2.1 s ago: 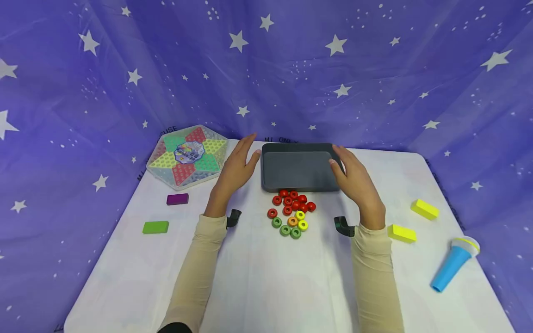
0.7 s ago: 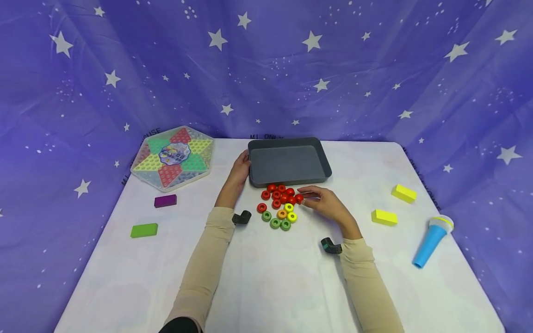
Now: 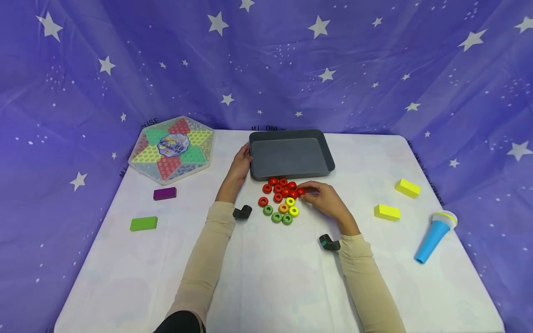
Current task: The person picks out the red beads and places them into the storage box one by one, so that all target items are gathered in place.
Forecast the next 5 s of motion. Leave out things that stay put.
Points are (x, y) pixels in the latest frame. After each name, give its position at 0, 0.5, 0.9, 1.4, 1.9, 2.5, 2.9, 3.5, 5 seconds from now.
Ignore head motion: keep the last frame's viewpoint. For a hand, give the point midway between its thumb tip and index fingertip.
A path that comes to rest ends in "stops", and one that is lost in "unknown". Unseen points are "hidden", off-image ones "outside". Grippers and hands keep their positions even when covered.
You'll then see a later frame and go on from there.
red ring bead: (301, 192) (300, 189) (291, 165) (270, 148) (260, 146) stops
right hand: (302, 194) (304, 189) (295, 165) (273, 146) (265, 145) (267, 143) (275, 137) (297, 145) (296, 185)

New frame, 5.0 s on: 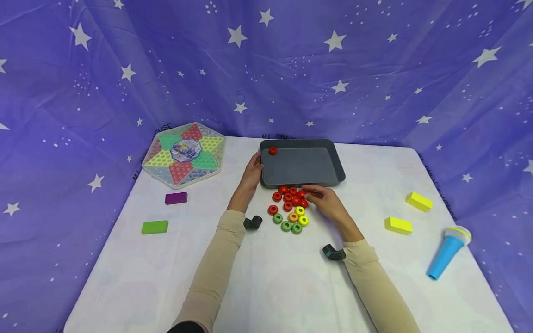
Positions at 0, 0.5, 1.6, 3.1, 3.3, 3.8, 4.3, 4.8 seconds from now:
red ring bead: (302, 194) (301, 194) (304, 193) (303, 163) (301, 159) (295, 154) (288, 154) (287, 152)
right hand: (306, 193) (302, 194) (306, 194) (305, 161) (303, 157) (297, 152) (292, 149) (291, 149)

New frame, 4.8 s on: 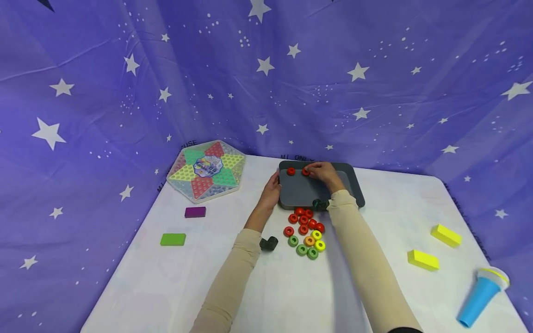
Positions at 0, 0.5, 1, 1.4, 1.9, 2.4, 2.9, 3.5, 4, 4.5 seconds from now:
red ring bead: (320, 228) (320, 228) (320, 228) (320, 228) (320, 228) (320, 228) (320, 228) (322, 225) (325, 224) (330, 198)
right hand: (310, 169) (310, 169) (312, 164) (318, 162) (326, 178) (326, 203) (322, 219) (322, 225) (328, 223) (333, 196)

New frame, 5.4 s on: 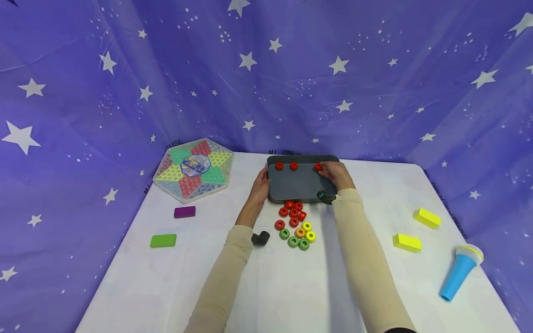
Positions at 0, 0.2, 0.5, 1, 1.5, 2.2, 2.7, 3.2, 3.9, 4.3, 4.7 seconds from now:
red ring bead: (301, 216) (301, 216) (301, 216) (301, 216) (301, 216) (301, 216) (301, 216) (301, 216) (302, 215) (307, 208) (313, 183)
right hand: (325, 165) (324, 164) (324, 164) (324, 165) (327, 161) (329, 176) (317, 199) (305, 211) (302, 215) (307, 206) (316, 177)

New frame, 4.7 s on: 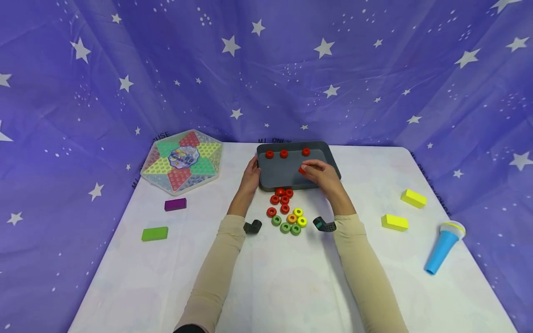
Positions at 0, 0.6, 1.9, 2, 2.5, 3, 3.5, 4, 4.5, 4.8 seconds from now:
red ring bead: (302, 170) (304, 157) (297, 155) stops
right hand: (305, 165) (308, 153) (304, 152) (304, 151) (307, 145) (304, 155) (295, 188) (288, 209) (284, 216) (284, 217)

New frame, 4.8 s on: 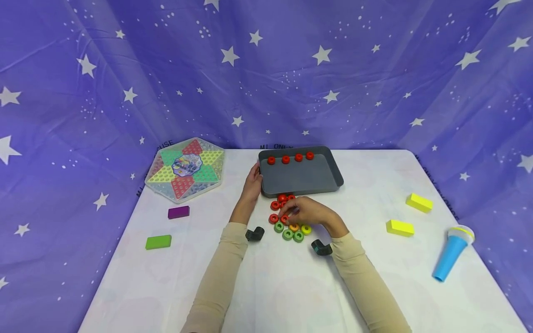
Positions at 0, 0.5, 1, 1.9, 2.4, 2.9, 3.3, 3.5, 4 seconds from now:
red ring bead: (285, 219) (284, 218) (287, 205) (309, 166) stops
right hand: (285, 223) (284, 224) (289, 209) (310, 165) (313, 163) (312, 164) (314, 161) (315, 159) (313, 166)

